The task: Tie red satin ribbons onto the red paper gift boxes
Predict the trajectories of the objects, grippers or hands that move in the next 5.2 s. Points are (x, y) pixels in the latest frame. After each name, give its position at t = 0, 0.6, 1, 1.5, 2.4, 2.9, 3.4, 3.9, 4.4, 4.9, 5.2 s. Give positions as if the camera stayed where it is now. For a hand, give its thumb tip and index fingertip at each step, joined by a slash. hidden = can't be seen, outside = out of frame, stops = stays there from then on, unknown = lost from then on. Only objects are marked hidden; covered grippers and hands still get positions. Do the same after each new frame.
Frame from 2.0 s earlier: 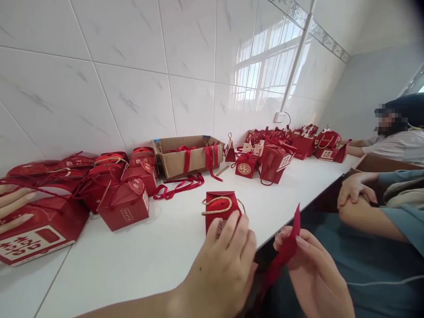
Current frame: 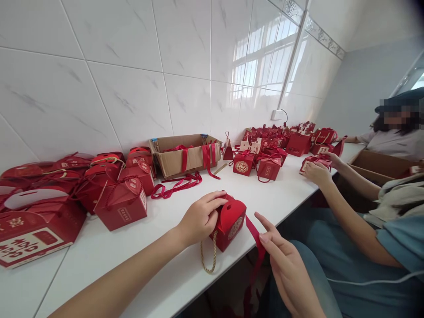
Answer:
red gift box with gold rope handles: (228, 223) (232, 231) (231, 234) (231, 236) (233, 226) (231, 230) (230, 232) (230, 233) (226, 233) (229, 228) (229, 229)
red satin ribbon: (259, 256) (251, 252) (246, 243) (241, 244) (246, 230) (250, 233) (247, 234) (245, 231) (230, 211) (276, 207) (241, 210)
left hand: (213, 209)/(229, 204) (230, 218)/(238, 214) (229, 217)/(236, 211) (227, 215)/(235, 209) (228, 213)/(238, 208) (230, 215)/(240, 208) (232, 217)/(241, 211) (228, 211)/(235, 212) (220, 201)/(224, 201) (221, 203)/(221, 197) (213, 191)/(214, 192)
right hand: (263, 235)/(257, 246) (251, 232)/(249, 251) (243, 221)/(242, 231) (238, 218)/(241, 232) (242, 216)/(248, 226) (244, 217)/(253, 232) (242, 217)/(248, 232) (250, 207)/(244, 202) (229, 219)/(226, 209) (303, 187)/(297, 186) (239, 185)/(241, 202)

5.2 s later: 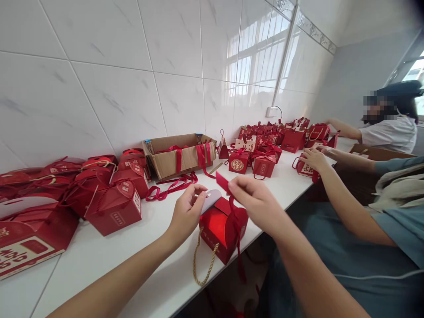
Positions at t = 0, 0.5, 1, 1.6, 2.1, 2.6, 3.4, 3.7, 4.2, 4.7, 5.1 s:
red satin ribbon: (233, 210) (222, 217) (225, 216) (230, 211) (230, 211) (235, 204) (234, 193) (239, 190) (228, 191) (219, 147) (212, 168)
left hand: (206, 192)/(208, 192) (204, 193)/(205, 191) (207, 194)/(207, 188) (199, 200)/(194, 206) (188, 204)/(188, 204) (206, 196)/(205, 207) unknown
right hand: (230, 185)/(233, 203) (220, 204)/(220, 218) (218, 197)/(218, 209) (245, 224)/(242, 236) (245, 230)/(242, 222) (276, 195)/(266, 193) (259, 158)/(250, 161) (250, 144)/(240, 144) (235, 135)/(231, 140) (223, 149)/(214, 144) (226, 163)/(214, 166)

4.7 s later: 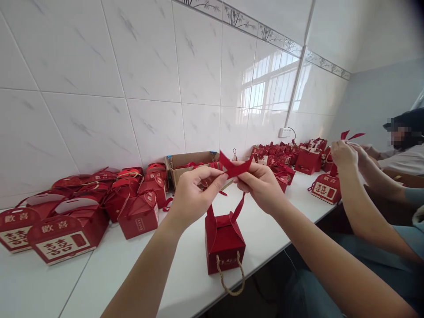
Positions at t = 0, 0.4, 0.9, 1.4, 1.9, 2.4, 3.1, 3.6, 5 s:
red satin ribbon: (233, 171) (226, 188) (228, 181) (225, 230) (227, 230) (227, 232) (227, 238) (227, 236) (230, 229)
left hand: (229, 176)/(230, 178) (227, 183)/(227, 173) (224, 172)/(231, 172) (159, 228)/(164, 226) (217, 234)/(208, 228) (220, 235)/(206, 241) (221, 235)/(207, 241) (223, 236)/(207, 241) (221, 233)/(231, 233)
right hand: (236, 173)/(229, 168) (238, 184)/(228, 186) (244, 187)/(234, 183) (282, 228)/(278, 231) (241, 216)/(243, 221) (233, 219)/(241, 227) (239, 250)/(251, 240) (242, 231)/(249, 228) (229, 233)/(232, 238)

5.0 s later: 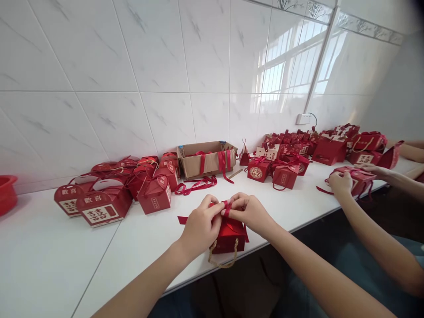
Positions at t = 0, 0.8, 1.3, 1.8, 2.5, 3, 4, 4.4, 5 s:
red gift box with gold rope handles: (228, 233) (228, 233) (228, 233) (228, 233) (228, 233) (230, 209) (277, 179) stops
red satin ribbon: (227, 209) (224, 214) (224, 215) (219, 220) (218, 216) (230, 202) (278, 169) stops
red gift box with red cord handles: (154, 195) (154, 195) (154, 195) (154, 195) (154, 195) (154, 195) (188, 202) (202, 205) (223, 216)
left hand: (219, 212)/(228, 213) (220, 216)/(225, 221) (206, 213)/(206, 216) (206, 202)/(206, 216) (198, 202)/(208, 206) (193, 202)/(198, 197) unknown
right hand: (225, 212)/(228, 217) (231, 222)/(235, 224) (243, 221)/(245, 221) (243, 227)/(246, 230) (234, 246)/(234, 213) (234, 225)/(253, 196) (271, 211)/(278, 204) (271, 211)/(278, 204) (243, 203)/(238, 200)

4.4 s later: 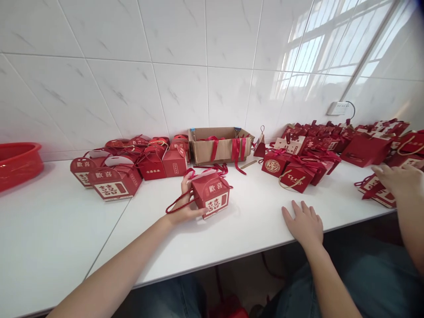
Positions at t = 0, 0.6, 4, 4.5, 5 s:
red gift box with red cord handles: (211, 193) (232, 208) (215, 196) (214, 198) (211, 200)
red satin ribbon: hidden hidden (311, 310) (283, 289) (267, 241)
left hand: (207, 208)/(197, 176) (211, 210)/(216, 203) (215, 315)/(210, 309) (215, 188)/(219, 183) (221, 193)/(229, 188)
right hand: (285, 208)/(293, 202) (256, 197)/(250, 193) unknown

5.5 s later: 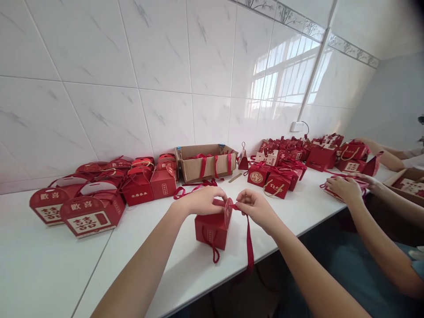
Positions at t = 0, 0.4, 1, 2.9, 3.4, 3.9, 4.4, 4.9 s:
red satin ribbon: hidden hidden hidden (294, 265) (292, 268) (279, 269) (249, 237) (246, 241)
left hand: (227, 209)/(229, 206) (225, 205)/(228, 206) (218, 192)/(217, 195) outside unknown
right hand: (234, 203)/(238, 202) (229, 201)/(233, 201) (257, 246)/(254, 240) (299, 228)/(300, 226) (299, 241)/(297, 233) (272, 223)/(270, 217) (241, 210)/(237, 208) (237, 212)/(233, 212)

